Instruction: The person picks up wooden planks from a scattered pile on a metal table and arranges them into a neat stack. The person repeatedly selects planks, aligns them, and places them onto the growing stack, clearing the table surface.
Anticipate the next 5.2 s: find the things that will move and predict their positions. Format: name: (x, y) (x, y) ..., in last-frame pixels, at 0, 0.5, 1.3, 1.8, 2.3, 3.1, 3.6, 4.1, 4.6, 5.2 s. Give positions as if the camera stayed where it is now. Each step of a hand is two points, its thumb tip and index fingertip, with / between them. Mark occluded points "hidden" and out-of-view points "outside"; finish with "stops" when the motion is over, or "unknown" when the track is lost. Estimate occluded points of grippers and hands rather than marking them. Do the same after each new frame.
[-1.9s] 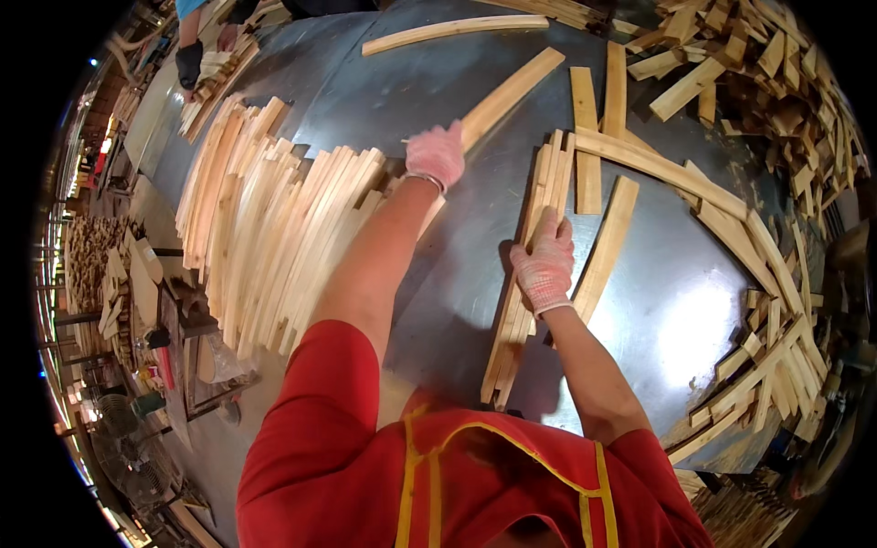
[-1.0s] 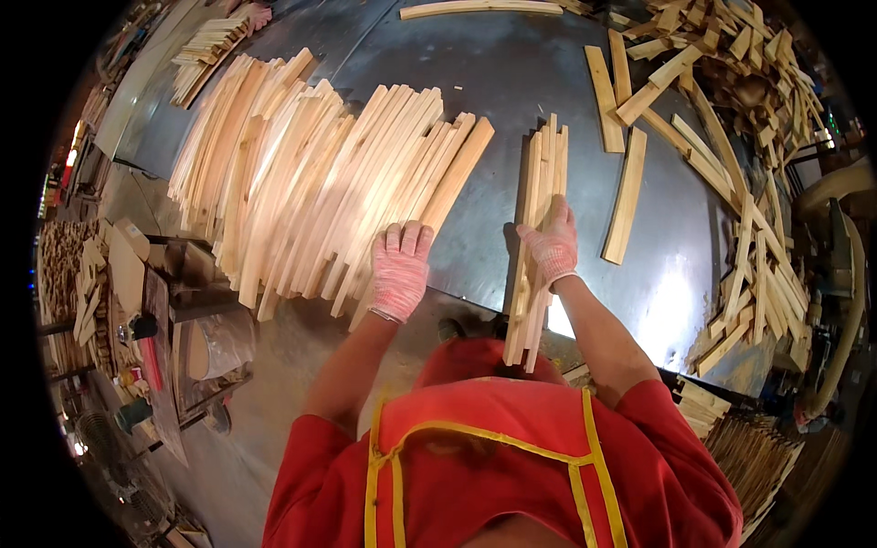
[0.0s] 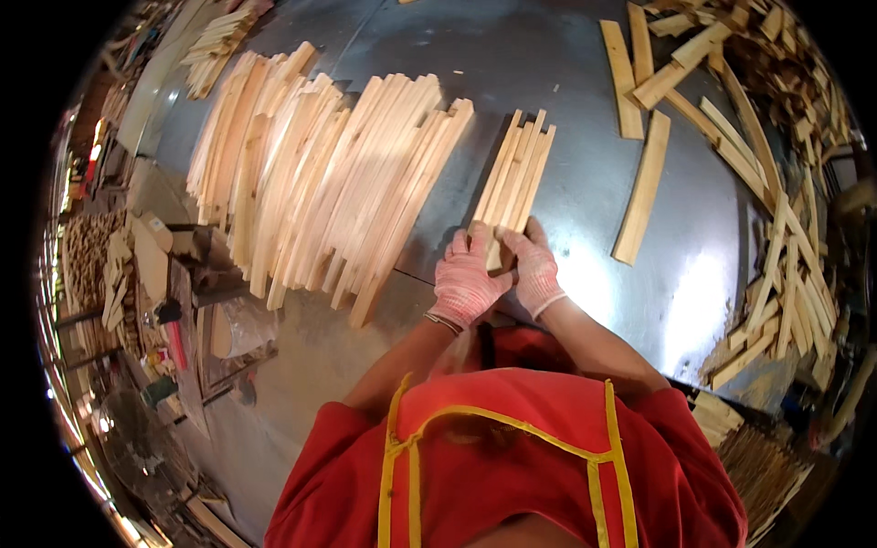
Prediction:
bundle of wooden planks: (504, 205) (395, 185) (317, 195) stops
tan wooden plank: (640, 45) (640, 45) (640, 45) (640, 45) (640, 45) (640, 45) (641, 35) (675, 172) hidden hidden
light wooden plank: (680, 64) (680, 64) (680, 64) (680, 64) (680, 64) (680, 64) (657, 73) (653, 213) (560, 203) (477, 169)
tan wooden plank: hidden hidden hidden hidden hidden hidden hidden (708, 130) (708, 130) (691, 223)
left hand: (508, 273)/(477, 222) (415, 243)/(371, 197) (277, 199)/(272, 199) (257, 204)/(238, 194) (249, 196)/(228, 177) (445, 256)/(437, 207) (398, 225)/(386, 196) (438, 204)/(422, 178) (509, 247)/(491, 200) (478, 242)/(473, 193)
right hand: (505, 231)/(511, 220) (633, 196)/(662, 175) (468, 250)/(467, 225) (472, 245)/(473, 225) (462, 239)/(463, 220) (602, 101)/(613, 97) (622, 73)/(654, 62) (646, 259)/(658, 226) (496, 269)/(534, 237) (672, 243)/(704, 228)

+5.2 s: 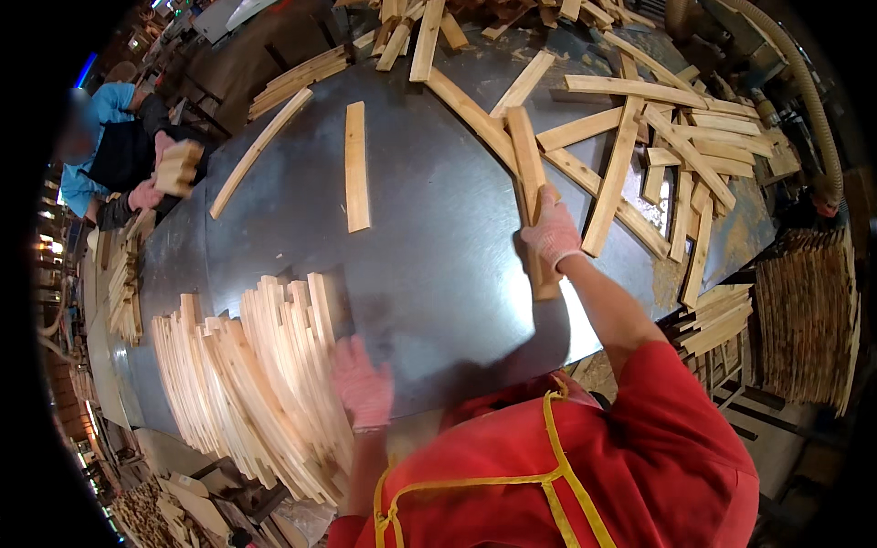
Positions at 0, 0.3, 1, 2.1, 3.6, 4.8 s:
flat wooden plank: (356, 166) (356, 166) (356, 166) (356, 166) (457, 274) hidden
light wooden plank: (326, 336) (334, 361) hidden hidden hidden hidden
long wooden plank: (482, 123) (482, 123) (420, 281) hidden hidden hidden
tan wooden plank: (532, 200) (442, 290) (347, 368) hidden hidden hidden
long pale wooden plank: (614, 175) (614, 175) (614, 175) (616, 172) (516, 251) (463, 249)
long light wooden plank: (636, 88) (636, 88) (636, 88) (636, 88) (636, 88) (524, 155)
left hand: (384, 367)/(351, 339) (463, 310)/(457, 298) (358, 399)/(334, 388) (387, 296)/(355, 273) (387, 419)/(358, 408) (462, 350)/(439, 329)
right hand: (529, 232)/(548, 190) (471, 325)/(461, 298) (466, 308)/(486, 259) (596, 185)/(617, 182) (485, 338)/(475, 325) (596, 161)/(579, 137)

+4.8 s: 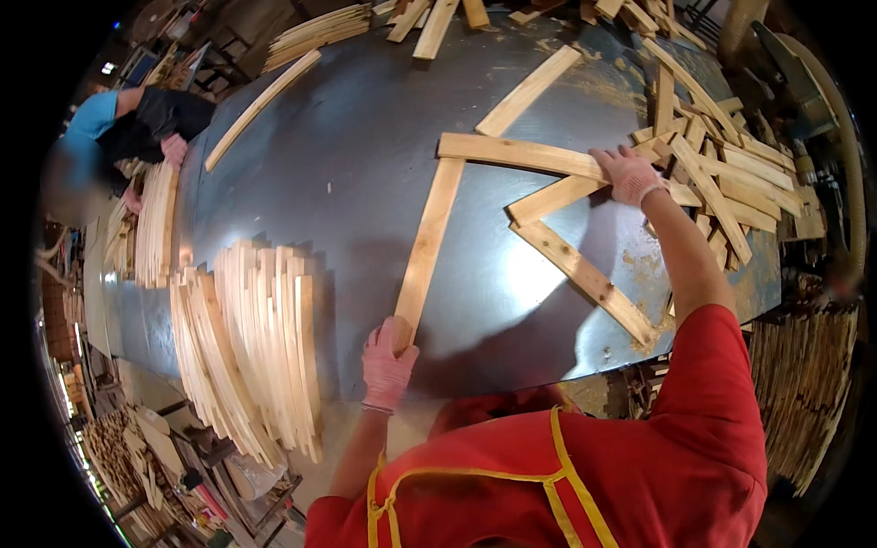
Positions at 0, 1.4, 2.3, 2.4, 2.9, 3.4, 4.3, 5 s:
wooden plank with dark knots: (586, 278) (550, 284) hidden hidden hidden hidden hidden hidden
pale wooden plank: hidden (694, 272) (646, 210) (557, 229) (326, 294) hidden hidden hidden
loose bunch of wooden planks: hidden (741, 186) (741, 186) (741, 186) (741, 186) (726, 189) (726, 185) (555, 213)
left hand: (414, 349)/(395, 323) (390, 384)/(363, 354) (444, 341)/(416, 296) (490, 326)/(469, 280) (337, 359)/(313, 334) (612, 200)/(616, 163) (684, 170)/(664, 170) (492, 325)/(477, 308)
right hand: (602, 177)/(589, 148) (535, 289)/(552, 276) (615, 215)/(620, 210) (551, 238)/(553, 222) (633, 275)/(642, 257) (748, 228)/(737, 228) (743, 207)/(727, 201) (569, 244)/(593, 200)

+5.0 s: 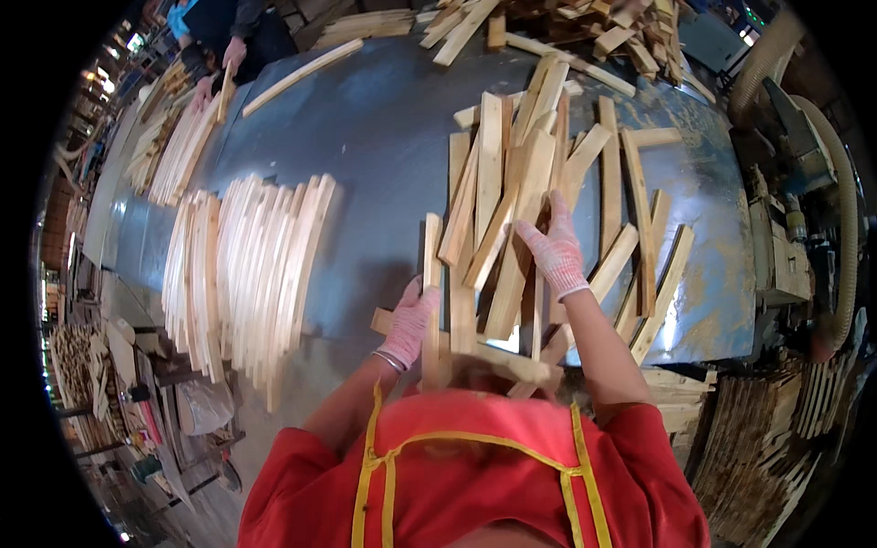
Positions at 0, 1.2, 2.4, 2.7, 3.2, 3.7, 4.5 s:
loose bunch of wooden planks: (514, 199) (528, 179) stops
narrow wooden plank: (432, 299) (309, 291) hidden hidden hidden hidden hidden
brownish wooden plank: hidden (472, 267) (460, 280) (394, 292) (375, 296) (306, 292) hidden
long tan wooden plank: hidden hidden hidden (408, 210) (372, 223) stops
pinkish wooden plank: hidden (473, 178) (473, 178) (473, 178) (473, 178) (419, 193) (317, 274)
pair of tan wooden planks: hidden hidden hidden (468, 174) (460, 169) (457, 193) (336, 263)
left hand: (440, 289)/(433, 276) (385, 326)/(371, 293) (243, 318)/(231, 305) (300, 313)/(283, 283) (386, 265)/(366, 247) (425, 182)/(400, 167) (350, 316)/(315, 284)
right hand: (521, 228)/(555, 198) (486, 310)/(479, 285) (470, 281)/(490, 244) (394, 301)/(422, 273) (458, 194)/(476, 172) (455, 193)/(485, 158) (374, 292)/(378, 250)

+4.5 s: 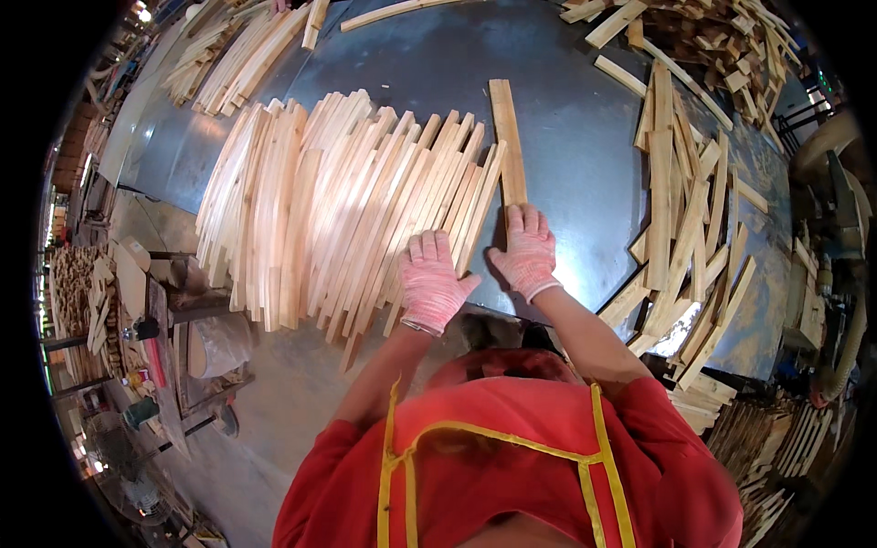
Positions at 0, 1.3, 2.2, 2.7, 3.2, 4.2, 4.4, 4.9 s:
long tan wooden plank: (510, 171) (490, 237) hidden hidden hidden hidden hidden hidden
pale wooden plank: hidden hidden (507, 209) (502, 234) hidden hidden hidden hidden
pair of long wooden planks: hidden hidden (696, 206) (681, 209) (537, 191) (510, 224) (515, 212) hidden
short light wooden plank: hidden hidden (675, 128) (675, 128) (666, 129) (543, 229) (541, 229) hidden
wide wooden plank: hidden hidden (647, 297) (647, 297) (647, 297) (641, 308) (658, 231) (689, 200)
flat tan wooden plank: hidden hidden hidden hidden (658, 164) (658, 164) (658, 164) (659, 188)
left hand: (468, 273)/(436, 229) (436, 304)/(418, 275) (476, 283)/(473, 242) (571, 283)/(571, 241) (526, 251)/(518, 234) (505, 281)/(518, 247) (502, 282)/(513, 251) (562, 289)/(554, 243)
right hand: (499, 251)/(513, 209) (495, 231)/(513, 213) (500, 245)/(506, 236) (670, 206)/(684, 195) (628, 131)/(648, 118) (626, 308)/(620, 283) (643, 251)/(654, 231) (654, 219)/(674, 200)

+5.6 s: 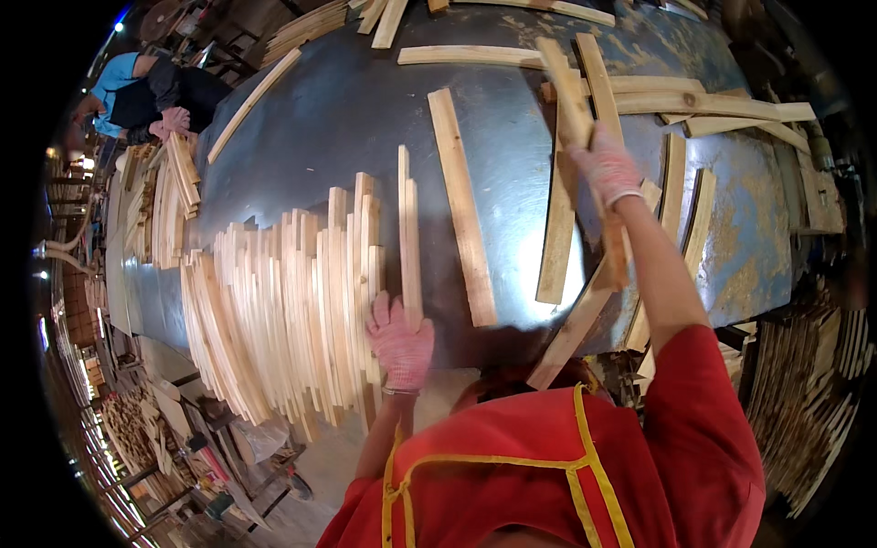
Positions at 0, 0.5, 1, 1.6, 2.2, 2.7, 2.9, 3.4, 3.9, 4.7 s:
flat tan wooden plank: (462, 205) (462, 205) (459, 229) (396, 298) (399, 295) (406, 315) (401, 326) (410, 313) (421, 296) (380, 303)
pair of curved wooden planks: (596, 158) (439, 281) (401, 292) (396, 285) (401, 293) (416, 299) (413, 318) (421, 327) (413, 308) (397, 290)
left hand: (422, 320)/(392, 289) (412, 355)/(379, 328) (425, 362)/(401, 336) (414, 358)/(384, 338) (418, 355)/(386, 334) (419, 321)/(387, 297) (377, 335)/(360, 316) (417, 414)/(436, 409) (395, 413)/(414, 401) (411, 405)/(405, 381)
right hand: (574, 152)/(598, 131) (425, 270)/(441, 236) (478, 252)/(503, 211) (408, 284)/(415, 277) (363, 275)/(365, 241) (415, 320)/(447, 289) (399, 342)/(430, 315) (413, 326)/(432, 296) (435, 326)/(444, 291) (409, 367)/(424, 303)

